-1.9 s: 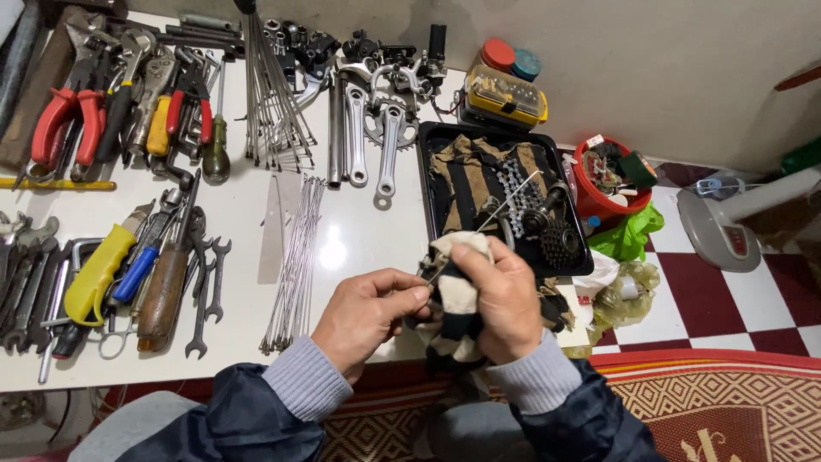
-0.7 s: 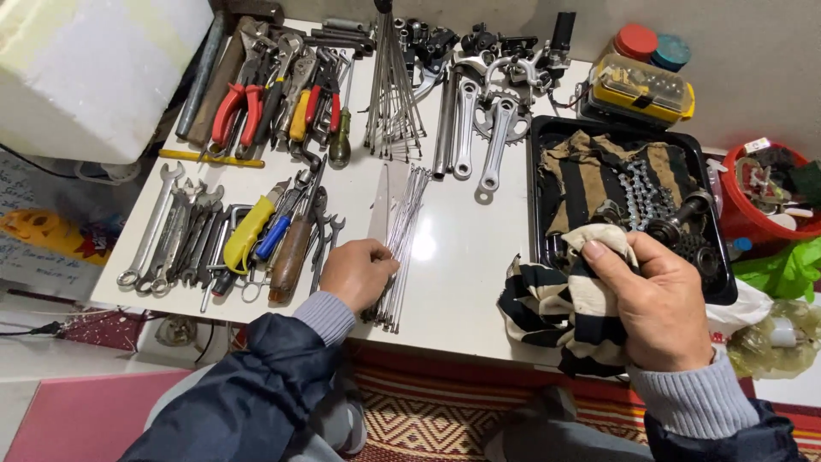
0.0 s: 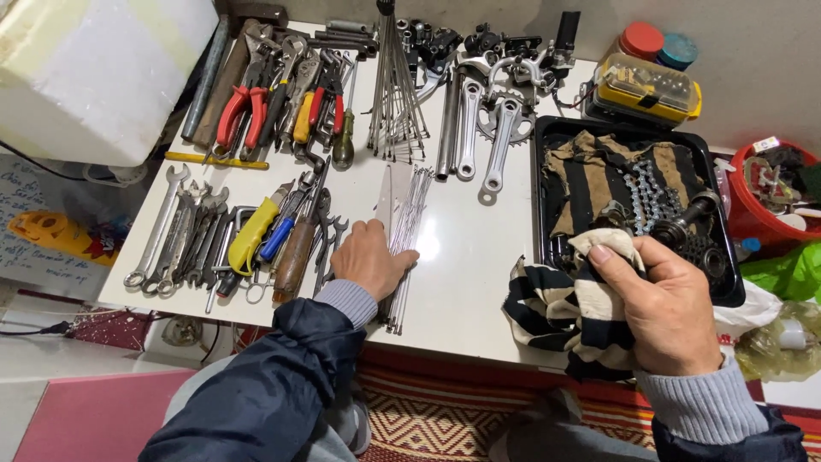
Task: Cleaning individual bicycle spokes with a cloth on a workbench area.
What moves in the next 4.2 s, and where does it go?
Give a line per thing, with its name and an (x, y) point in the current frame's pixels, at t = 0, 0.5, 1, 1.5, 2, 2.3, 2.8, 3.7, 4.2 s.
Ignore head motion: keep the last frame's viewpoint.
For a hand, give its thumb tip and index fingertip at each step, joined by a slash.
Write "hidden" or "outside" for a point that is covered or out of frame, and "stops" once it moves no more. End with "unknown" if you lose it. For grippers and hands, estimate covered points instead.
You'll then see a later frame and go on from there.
black and cream striped cloth: (577, 304) (579, 304) (580, 307) (551, 302) (539, 310) (523, 315) stops
bundle of loose bicycle spokes: (404, 246) (401, 250) (397, 249) (392, 246) (391, 244) (392, 242) (390, 242) (483, 217) (461, 236)
left hand: (411, 253)/(378, 239) (405, 260)/(383, 248) (389, 258)/(379, 250) (384, 258)/(382, 260) (387, 257)/(382, 254) (391, 256)/(384, 248) (389, 256)/(381, 241) (476, 252)/(475, 260) (451, 254)/(457, 257)
right hand: (600, 255)/(593, 248) (599, 255)/(590, 246) (588, 259)/(581, 249) (513, 245)/(525, 239) (513, 268)/(540, 245) (521, 262)/(546, 241) (515, 258)/(534, 236) (469, 223)/(474, 210) (437, 253)/(432, 240)

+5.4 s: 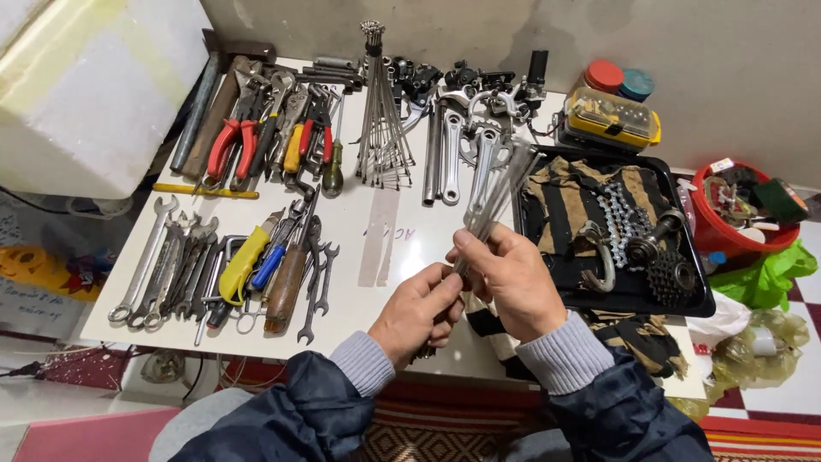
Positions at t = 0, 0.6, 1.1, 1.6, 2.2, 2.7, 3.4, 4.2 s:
small bunch of bicycle spokes: hidden (493, 246) (501, 254) (504, 260) (502, 262) (505, 260) (550, 253) (548, 250)
left hand: (455, 273)/(464, 286) (463, 275)/(469, 285) (471, 284)/(470, 291) (473, 288)/(471, 292) (466, 282)/(468, 291) (469, 286)/(470, 296) (468, 292)/(470, 301) (464, 289)/(468, 300)
right hand: (456, 232)/(460, 248) (482, 244)/(478, 241) (489, 237)/(490, 236) (489, 238)/(492, 246) (495, 241)/(496, 250) (498, 240)/(491, 244) (570, 215)/(542, 218) (540, 223)/(527, 221)

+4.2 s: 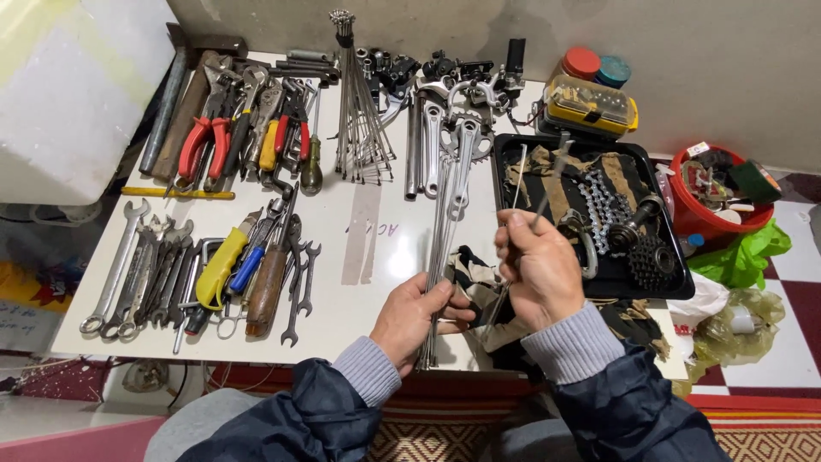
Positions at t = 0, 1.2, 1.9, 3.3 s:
small bunch of bicycle spokes: (526, 240) (495, 258) (503, 256) (507, 246)
left hand: (444, 283)/(449, 293) (452, 275)/(452, 284) (450, 266)/(450, 275) (436, 261)/(444, 266)
right hand: (517, 213)/(504, 212) (462, 229)/(469, 242) (473, 223)/(484, 243) (518, 205)/(495, 217)

